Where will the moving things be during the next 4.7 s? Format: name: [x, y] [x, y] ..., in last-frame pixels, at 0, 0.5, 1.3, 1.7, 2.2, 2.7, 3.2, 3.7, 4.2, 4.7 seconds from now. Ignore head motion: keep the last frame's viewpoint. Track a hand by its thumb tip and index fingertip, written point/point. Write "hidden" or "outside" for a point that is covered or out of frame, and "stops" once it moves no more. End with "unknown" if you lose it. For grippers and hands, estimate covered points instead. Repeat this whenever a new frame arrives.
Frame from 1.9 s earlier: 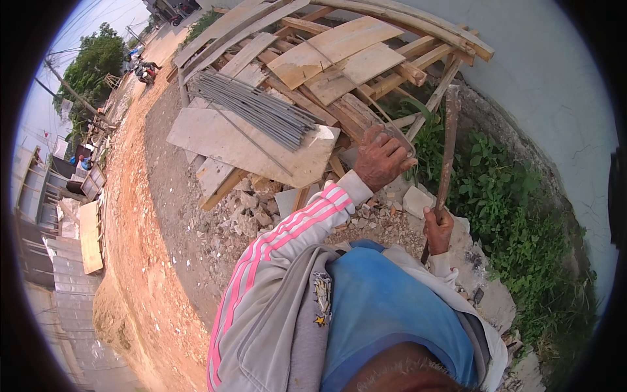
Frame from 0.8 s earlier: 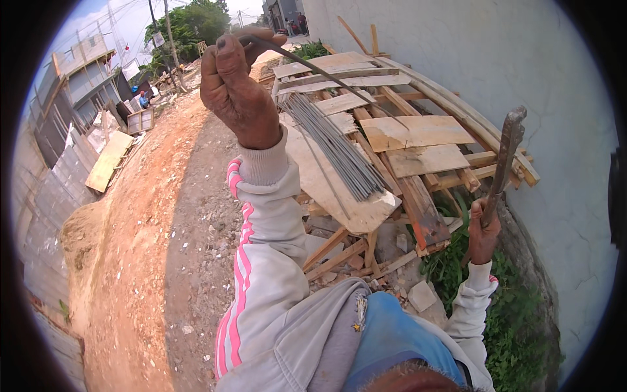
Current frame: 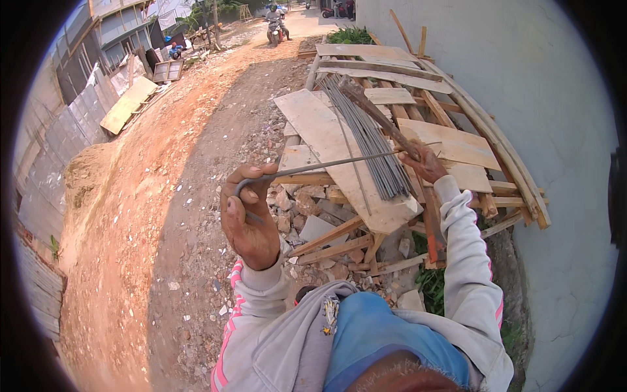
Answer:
rusty rebar bending wrench: [397, 135] [481, 202] [473, 335] [454, 320] [452, 310] [453, 313] [449, 324] [452, 323] [465, 311] [466, 336]
thin steel rebar with hooked end: [364, 157] [412, 176] [457, 262] [446, 258] [445, 253] [446, 244] [446, 242] [448, 245] [450, 248] [444, 285]
left hand: [226, 201]/[250, 181] [297, 133]/[312, 142] [440, 179]/[437, 181] [434, 187]/[431, 180] [448, 204]/[441, 182] [449, 206]/[444, 181] [450, 210]/[445, 182] [453, 216]/[449, 185] unknown
right hand: [399, 155]/[398, 148] [475, 210]/[479, 212] [459, 345]/[456, 348] [445, 334]/[447, 335] [440, 323]/[440, 327] [437, 324]/[436, 329] [434, 330]/[433, 334] [433, 330]/[431, 335] [449, 322]/[452, 328] [457, 345]/[461, 352]

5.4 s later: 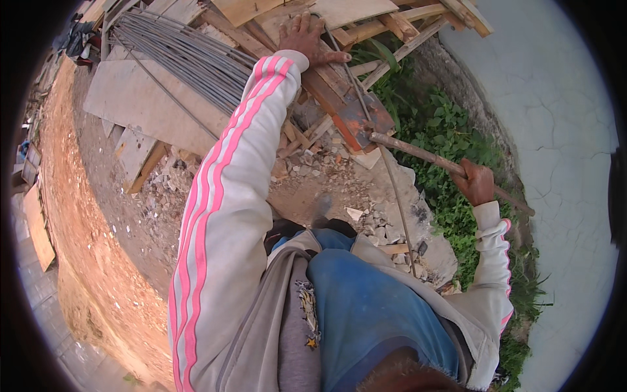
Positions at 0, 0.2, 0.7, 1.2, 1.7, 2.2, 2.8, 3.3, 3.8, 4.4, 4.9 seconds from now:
rusty rebar bending wrench: [446, 164] [448, 160] [441, 166] [434, 191] [424, 236] [404, 241] [405, 230] [369, 259] [355, 254] [351, 238] [359, 233]
thin steel rebar with hooked end: [382, 152] [383, 152] [380, 156] [373, 166] [374, 165] [359, 169] [359, 163] [344, 154] [341, 149] [339, 142] [350, 143]
left hand: [345, 60]/[322, 19] [346, 61]/[322, 17] [343, 61]/[320, 17] [345, 59]/[322, 17] [361, 56]/[337, 17] stops
right hand: [454, 174]/[463, 173] [456, 167]/[463, 166] [476, 187]/[484, 188] [475, 236]/[478, 242] [416, 299]/[419, 304] [388, 304]/[396, 310] [391, 305]/[401, 310] [342, 311]/[346, 322] [317, 309]/[318, 322] [312, 302]/[317, 311] [328, 266]/[328, 278]

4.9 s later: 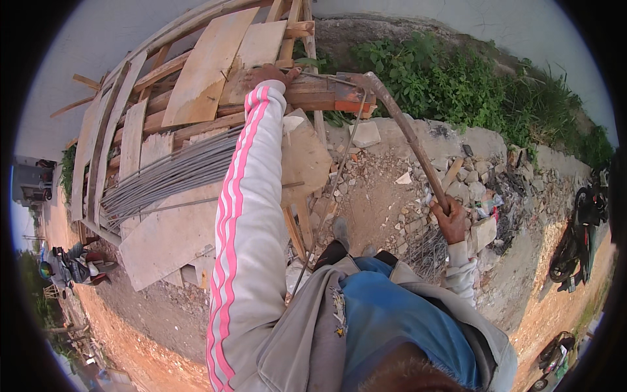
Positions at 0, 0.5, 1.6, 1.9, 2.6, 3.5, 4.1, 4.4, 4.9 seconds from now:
rusty rebar bending wrench: [423, 159] [368, 154] [437, 79] [430, 61] [437, 95] [443, 96] [393, 145] [393, 144] [390, 149]
thin steel rebar with hooked end: [357, 122] [370, 124] [424, 51] [368, 50] [369, 83] [446, 33] [375, 120] [372, 115] [367, 120]
left hand: [300, 70]/[267, 69] [284, 63]/[264, 66] [142, 6]/[112, 23] [286, 157]/[275, 163] [293, 187]/[290, 180] outside [270, 55]/[262, 51] [271, 74]/[265, 71] [266, 84]/[263, 84]
right hand: [431, 199]/[439, 208] [350, 153]/[347, 160] [409, 83]/[391, 83] [415, 80]/[416, 87] [426, 113]/[429, 120] [413, 112]/[396, 108] [375, 161]/[365, 164] [373, 154]/[365, 159] [367, 160]/[363, 166]

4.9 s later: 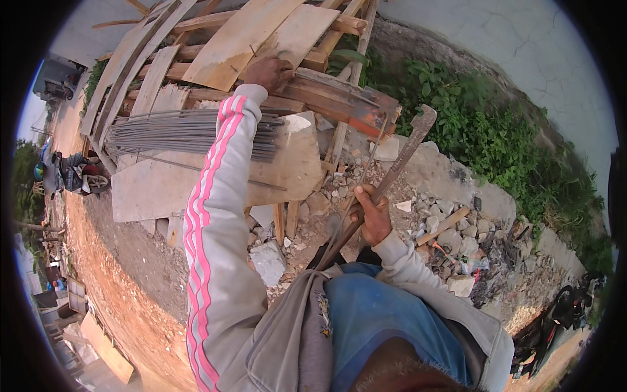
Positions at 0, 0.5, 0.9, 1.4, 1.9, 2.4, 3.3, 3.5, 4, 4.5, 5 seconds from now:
rusty rebar bending wrench: [386, 184] [381, 176] [370, 176] [369, 176] [368, 175] [464, 154] [422, 174] [419, 175] [418, 189] [412, 217] [428, 215]
thin steel rebar with hooked end: [376, 145] [372, 144] [367, 142] [368, 142] [370, 143] [365, 142] [364, 149] [366, 147] [375, 157] [358, 149] [367, 152]
left hand: [290, 72]/[287, 70] [282, 76]/[269, 64] [305, 80]/[276, 68] [309, 78]/[279, 62] [324, 83]/[287, 61] [322, 80]/[280, 59] [323, 76]/[282, 57] [326, 76]/[283, 55] [333, 75]/[291, 54] [329, 73]/[289, 52] [336, 73]/[295, 50]
right hand: [358, 188]/[352, 191] [354, 185]/[350, 190] [347, 184]/[343, 189] [343, 184]/[342, 190] [343, 184]/[341, 190] [461, 157]/[443, 152] [432, 184]/[433, 199] [428, 187]/[428, 203] [421, 196]/[420, 212] [424, 305]/[416, 317] [442, 299]/[435, 315]

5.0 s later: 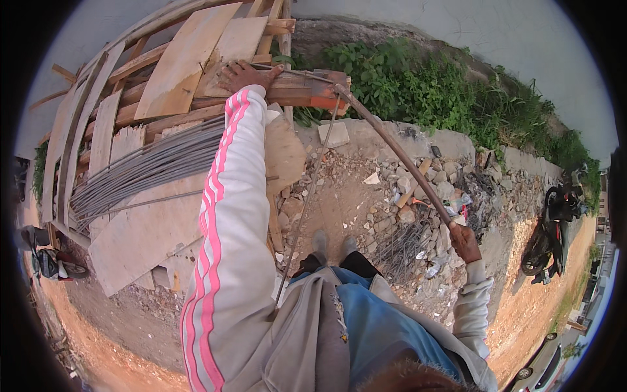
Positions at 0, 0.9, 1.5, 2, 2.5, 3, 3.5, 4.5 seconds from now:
rusty rebar bending wrench: [406, 161] [394, 173] [384, 175] [378, 165] [333, 178] [342, 162] [436, 116] [407, 104]
thin steel rebar with hooked end: [330, 129] hidden hidden [311, 123] [311, 131] [349, 101] [343, 46] [344, 91]
right hand: [452, 224]/[453, 242] [427, 245]/[424, 264] [416, 251]/[413, 271] [393, 210]/[401, 217] [317, 191]/[311, 193] [321, 177]/[315, 179] [409, 121]/[404, 122] [414, 123]/[417, 129]

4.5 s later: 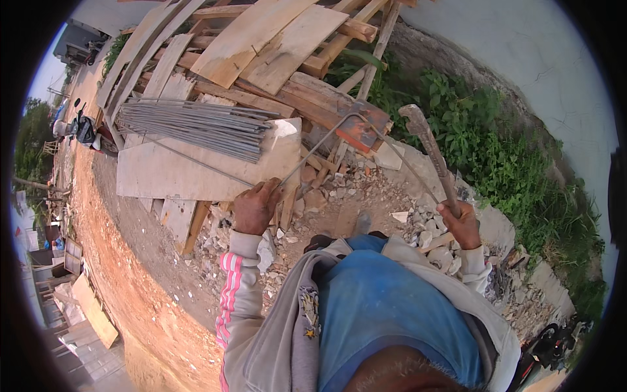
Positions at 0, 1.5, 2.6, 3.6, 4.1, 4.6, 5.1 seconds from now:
rusty rebar bending wrench: [446, 181] [442, 173] [453, 127] [464, 173] [446, 227] [442, 235] [433, 227]
thin steel rebar with hooked end: [380, 135] [384, 141] [393, 149] [385, 159] [373, 160] [369, 158] [334, 191]
left hand: [279, 192]/[277, 181] [333, 120]/[331, 114] [337, 122]/[336, 114] [338, 114]/[335, 113] [347, 106]/[346, 104] [348, 107]/[345, 106] [335, 235]/[325, 203]
right hand: [439, 206]/[440, 213] [439, 195]/[443, 198] [461, 130]/[467, 128] [496, 213]/[501, 216] [447, 273]/[453, 278] [448, 322]/[442, 332] [443, 321]/[440, 328]

